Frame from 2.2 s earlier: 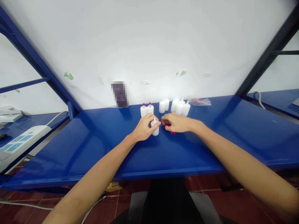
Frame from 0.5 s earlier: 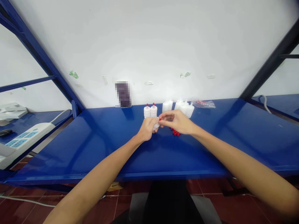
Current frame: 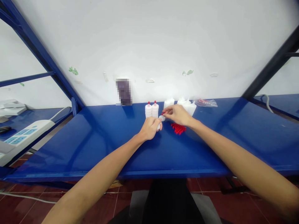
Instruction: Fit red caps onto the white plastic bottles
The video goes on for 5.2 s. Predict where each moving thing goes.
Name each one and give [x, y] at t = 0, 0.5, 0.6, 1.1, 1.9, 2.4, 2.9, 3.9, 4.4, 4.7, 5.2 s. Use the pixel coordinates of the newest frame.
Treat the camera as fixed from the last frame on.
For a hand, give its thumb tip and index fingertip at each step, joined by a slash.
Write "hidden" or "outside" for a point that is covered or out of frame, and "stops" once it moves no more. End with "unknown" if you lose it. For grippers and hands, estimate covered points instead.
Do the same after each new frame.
white plastic bottle: [158, 125] [159, 124] [159, 124] [160, 122] [162, 118] [160, 118] [158, 118] [163, 115] stops
left hand: [160, 119]/[161, 131] [161, 114]/[162, 128] [160, 115]/[161, 129] [163, 123]/[160, 132] [162, 123]/[162, 132] [161, 117]/[160, 128] [156, 112]/[160, 122] [159, 115]/[157, 124] [161, 117]/[163, 123] [160, 121]/[163, 122] [154, 114]/[157, 121]
right hand: [164, 115]/[163, 115] [162, 124]/[163, 120] [162, 124]/[164, 117] [165, 128]/[161, 121] [164, 112]/[161, 111] [159, 121]/[157, 116] [162, 112]/[162, 109] [171, 124]/[175, 126] [162, 124]/[163, 125] [159, 126]/[156, 125] [166, 103]/[165, 101]

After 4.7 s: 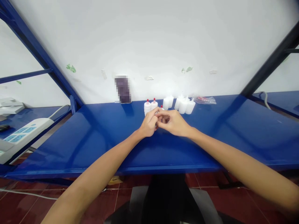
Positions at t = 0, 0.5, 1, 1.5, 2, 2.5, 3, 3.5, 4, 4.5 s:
small red cap: [161, 106] [161, 106] [161, 106] [161, 106] [161, 106] [161, 106] [162, 102] [162, 100] [160, 98] [160, 98]
left hand: [159, 118]/[162, 119] [153, 111]/[156, 119] [157, 114]/[158, 124] [158, 115]/[158, 124] [158, 114]/[161, 117] [157, 120]/[156, 111] [159, 118]/[156, 124] [148, 111]/[145, 117] [156, 120]/[159, 118] [156, 121]/[158, 122]
right hand: [158, 123]/[154, 122] [165, 100]/[164, 99] [172, 118]/[174, 119] [174, 123]/[176, 125] [162, 119]/[163, 120] [156, 125]/[161, 128] [164, 97]/[163, 99] [160, 105]/[161, 104] [163, 99]/[162, 102] [191, 106]/[192, 102]

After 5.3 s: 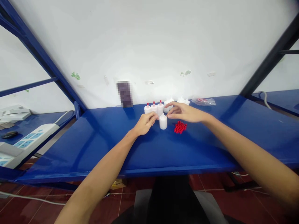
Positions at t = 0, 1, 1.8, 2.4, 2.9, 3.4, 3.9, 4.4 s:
white plastic bottle: [163, 122] [158, 122] [159, 123] [155, 121] [157, 119] [158, 117] [156, 121] hidden
small red cap: hidden hidden [180, 114] hidden hidden [162, 115] hidden hidden
left hand: [158, 116]/[157, 121] [160, 124]/[162, 126] [163, 123]/[161, 127] [163, 118]/[159, 128] [158, 116]/[153, 125] [152, 111]/[148, 122] [152, 111]/[152, 126] [156, 121]/[152, 128]
right hand: [169, 118]/[164, 110] [184, 126]/[177, 124] [180, 117]/[178, 116] [165, 122]/[162, 122] [159, 121]/[154, 120] [160, 119]/[160, 118] [159, 118]/[156, 115] [157, 124]/[156, 119]

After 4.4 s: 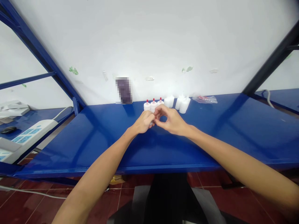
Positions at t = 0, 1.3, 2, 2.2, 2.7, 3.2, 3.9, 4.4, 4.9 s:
white plastic bottle: hidden [149, 122] [152, 119] [153, 119] [153, 119] [153, 119] [153, 119] [154, 119] [156, 112]
left hand: [155, 118]/[152, 126] [153, 109]/[157, 114] [153, 110]/[153, 109] [143, 103]/[145, 104] [149, 106]/[149, 106] [153, 114]/[150, 108] [146, 102]/[146, 105] [152, 107]/[150, 106] [160, 113]/[158, 107]
right hand: [156, 121]/[156, 116] [152, 116]/[155, 105] [150, 117]/[149, 112] [155, 107]/[155, 105] [153, 111]/[152, 107] [151, 116]/[150, 114] [156, 106]/[155, 107] [151, 118]/[154, 119] [162, 109]/[163, 103]

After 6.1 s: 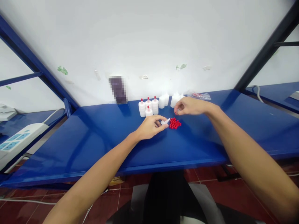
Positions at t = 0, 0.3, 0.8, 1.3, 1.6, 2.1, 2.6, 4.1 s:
white plastic bottle: [177, 103] [177, 103] [177, 103] [177, 103] [177, 103] [178, 105] [166, 112] [162, 121]
white nozzle cap: [164, 123] [164, 118] [165, 116] [164, 110] [142, 103] [144, 110] [146, 108] hidden
small red cap: [176, 111] [166, 111] [164, 109] [161, 105] [140, 97] hidden hidden hidden
left hand: [169, 126]/[168, 123] [168, 119]/[166, 117] [166, 115]/[164, 115] [165, 109]/[165, 111] [148, 102]/[143, 101] [151, 109]/[148, 107] [151, 110]/[148, 105] [161, 114]/[157, 112]
right hand: [176, 116]/[176, 116] [166, 113]/[167, 113] [165, 114]/[163, 112] [163, 114]/[161, 107] [175, 87]/[179, 96] [179, 97]/[180, 98] [166, 108]/[166, 108] [176, 121]/[169, 121]

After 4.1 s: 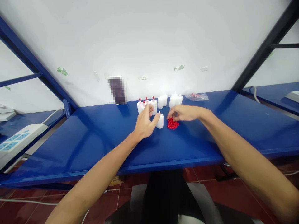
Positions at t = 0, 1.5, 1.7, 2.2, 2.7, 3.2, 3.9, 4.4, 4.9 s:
white plastic bottle: [160, 121] [152, 120] [152, 120] [149, 119] [154, 117] [149, 123] [148, 121] [153, 117] [148, 124]
left hand: [159, 114]/[155, 112] [154, 119]/[155, 124] [154, 119]/[155, 124] [157, 116]/[153, 124] [145, 105]/[146, 115] [152, 112]/[153, 123] [150, 113]/[154, 117] [145, 109]/[147, 119] [153, 114]/[155, 116]
right hand: [175, 121]/[167, 121] [160, 118]/[158, 114] [160, 118]/[158, 118] [157, 120]/[154, 120] [159, 117]/[157, 116] [153, 119]/[152, 110] [149, 116]/[148, 114] [154, 113]/[150, 114] [150, 118]/[149, 112]

